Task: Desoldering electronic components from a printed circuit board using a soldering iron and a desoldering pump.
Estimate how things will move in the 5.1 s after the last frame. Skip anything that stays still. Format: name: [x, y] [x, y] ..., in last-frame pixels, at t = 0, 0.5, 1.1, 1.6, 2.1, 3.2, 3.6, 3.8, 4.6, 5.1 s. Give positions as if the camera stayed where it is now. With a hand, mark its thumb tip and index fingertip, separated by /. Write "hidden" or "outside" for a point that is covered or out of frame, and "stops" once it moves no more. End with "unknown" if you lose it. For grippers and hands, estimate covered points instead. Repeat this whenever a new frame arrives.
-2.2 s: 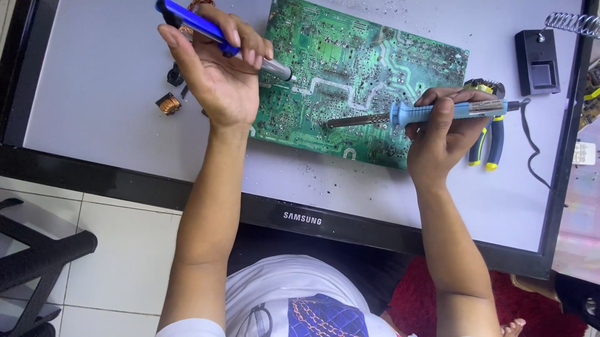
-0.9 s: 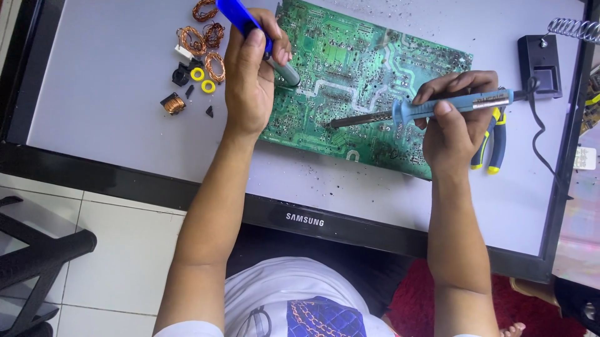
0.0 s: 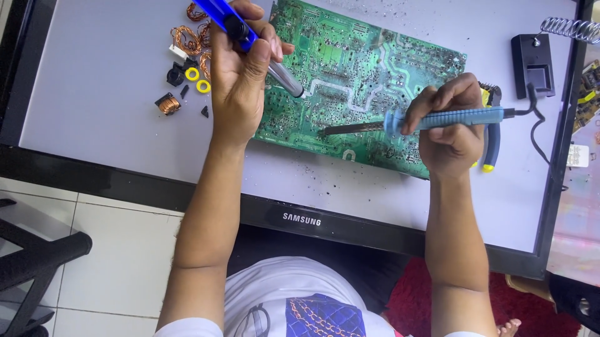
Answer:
blue and silver desoldering pump: [251, 45] [246, 46] [252, 49] [269, 59] [279, 63] [304, 79] [313, 84] [238, 44] [258, 73] [277, 63]
light blue soldering iron: [412, 122] [413, 105] [413, 105] [414, 112] [413, 112] [434, 106] [433, 105] [421, 103] [415, 109] [414, 115]
left hand: [263, 45]/[259, 17] [258, 45]/[253, 19] [267, 54]/[263, 26] [290, 65]/[284, 39] [297, 70]/[293, 46] [326, 87]/[324, 68] [329, 96]/[334, 82] [260, 42]/[251, 31] [223, 63]/[269, 89] [274, 56]/[300, 57]
right hand: [432, 133]/[441, 107] [439, 84]/[451, 84] [436, 83]/[454, 87] [439, 92]/[454, 98] [435, 91]/[452, 97] [459, 83]/[477, 86] [462, 79]/[475, 84] [451, 78]/[460, 86] [442, 85]/[452, 92] [442, 96]/[467, 94]

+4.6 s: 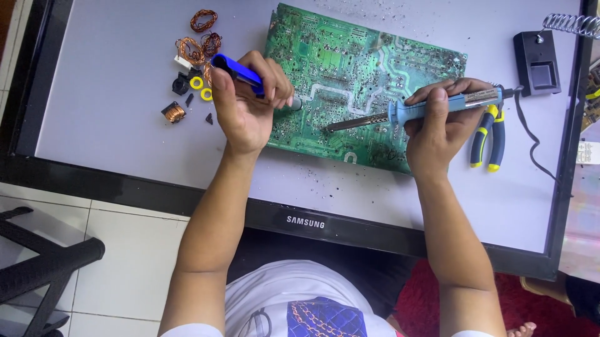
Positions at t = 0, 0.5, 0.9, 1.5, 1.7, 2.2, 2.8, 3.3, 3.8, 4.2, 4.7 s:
blue and silver desoldering pump: [256, 82] [273, 72] [277, 74] [275, 72] [283, 63] [239, 62] [176, 52] [223, 53] [230, 46] [182, 55] [191, 64]
left hand: [221, 74]/[267, 97] [270, 65]/[296, 65] [273, 65]/[300, 60] [270, 64]/[293, 73] [282, 53]/[307, 49] [171, 17]/[219, 33] [111, 32]/[171, 41] [208, 29]/[237, 60] [225, 32]/[244, 38] [166, 26]/[163, 17] [180, 36]/[180, 34]
right hand: [439, 87]/[450, 93] [439, 98]/[465, 96] [440, 103]/[460, 106] [439, 98]/[458, 102] [438, 99]/[451, 106] [438, 96]/[453, 102] [436, 98]/[455, 102] [435, 98]/[452, 103] [435, 101]/[459, 100] [437, 98]/[452, 102] [437, 97]/[454, 102]

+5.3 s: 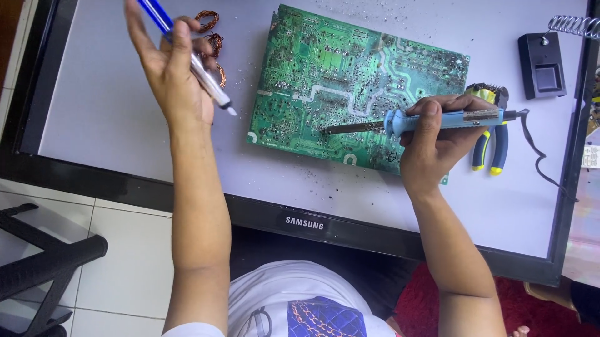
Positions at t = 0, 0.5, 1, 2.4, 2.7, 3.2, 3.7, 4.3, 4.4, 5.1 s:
blue and silver desoldering pump: [187, 52] [189, 55] [196, 56] [227, 57] [219, 70] [212, 74] [220, 67] [214, 60] [195, 55] [295, 97]
light blue soldering iron: [412, 122] [416, 116] [410, 126] [405, 139] [412, 131] [415, 125] [413, 111] [412, 106] [413, 105] [426, 101]
left hand: [180, 26]/[129, 4] [182, 26]/[186, 28] [190, 28]/[198, 29] [223, 44]/[246, 47] [197, 49]/[233, 65] [188, 51]/[226, 78] [213, 52]/[239, 72] [210, 48]/[234, 52] [182, 42]/[213, 46] [293, 88]/[319, 91]
right hand: [436, 104]/[454, 107] [444, 95]/[453, 102] [435, 111]/[452, 114] [419, 122]/[444, 128] [437, 114]/[458, 120] [444, 105]/[457, 112] [441, 89]/[449, 96] [421, 91]/[441, 81] [422, 90]/[441, 78] [445, 76]/[456, 78]

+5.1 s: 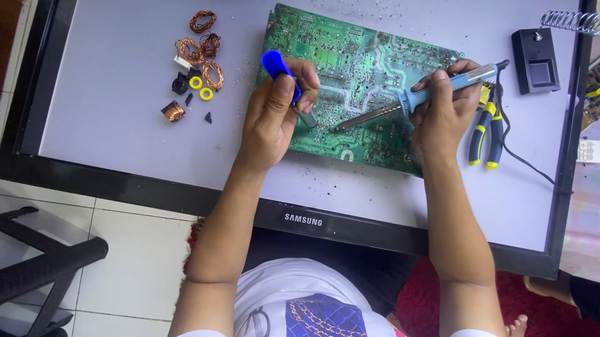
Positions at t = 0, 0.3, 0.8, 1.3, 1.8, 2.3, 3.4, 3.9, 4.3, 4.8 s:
blue and silver desoldering pump: [291, 91] [301, 93] [292, 84] [201, 71] [214, 81] [226, 70] [207, 67] [197, 65] [204, 70] [206, 69]
light blue soldering iron: [421, 96] [420, 97] [423, 94] [411, 99] [408, 105] [406, 109] [402, 115] [406, 111] [405, 110] [407, 101]
left hand: [289, 81]/[315, 85] [300, 85]/[325, 91] [311, 83]/[319, 81] [191, 62]/[215, 59] [188, 63]/[227, 88] [218, 56]/[243, 70] [228, 65]/[220, 50] [197, 59]/[209, 58] [185, 58]/[222, 70] [196, 59]/[220, 66]
right hand: [439, 71]/[449, 73] [439, 72]/[453, 73] [442, 71]/[454, 74] [428, 76]/[442, 77] [430, 82]/[446, 82] [428, 87]/[444, 88] [423, 103]/[443, 100] [430, 95]/[448, 91] [429, 94]/[447, 92] [421, 84]/[439, 81]

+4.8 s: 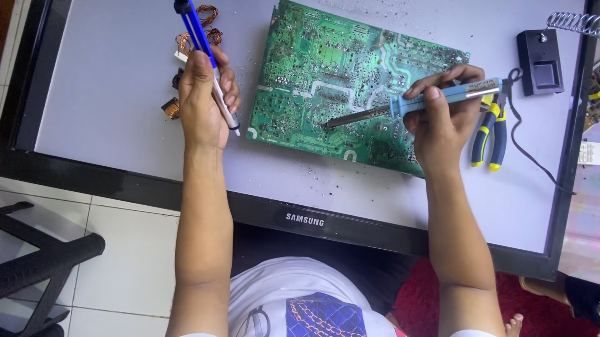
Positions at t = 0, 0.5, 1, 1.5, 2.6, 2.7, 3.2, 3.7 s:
blue and silver desoldering pump: [209, 66] [205, 65] [209, 68] [200, 76] [207, 86] [209, 86] [225, 77] [227, 77]
light blue soldering iron: [414, 103] [415, 100] [414, 95] [414, 101] [400, 134] [398, 130] [400, 123] [413, 125]
left hand: [200, 56]/[224, 63] [200, 58]/[221, 63] [185, 62]/[225, 71] [177, 64]/[214, 75] [182, 76]/[225, 95] [186, 76]/[227, 97] [225, 65]/[247, 66] [202, 66]/[233, 65]
right hand: [429, 86]/[448, 82] [437, 78]/[450, 81] [428, 79]/[441, 74] [435, 83]/[453, 81] [399, 121]/[429, 116] [397, 118]/[428, 114] [397, 106]/[427, 107] [415, 110]/[444, 109]

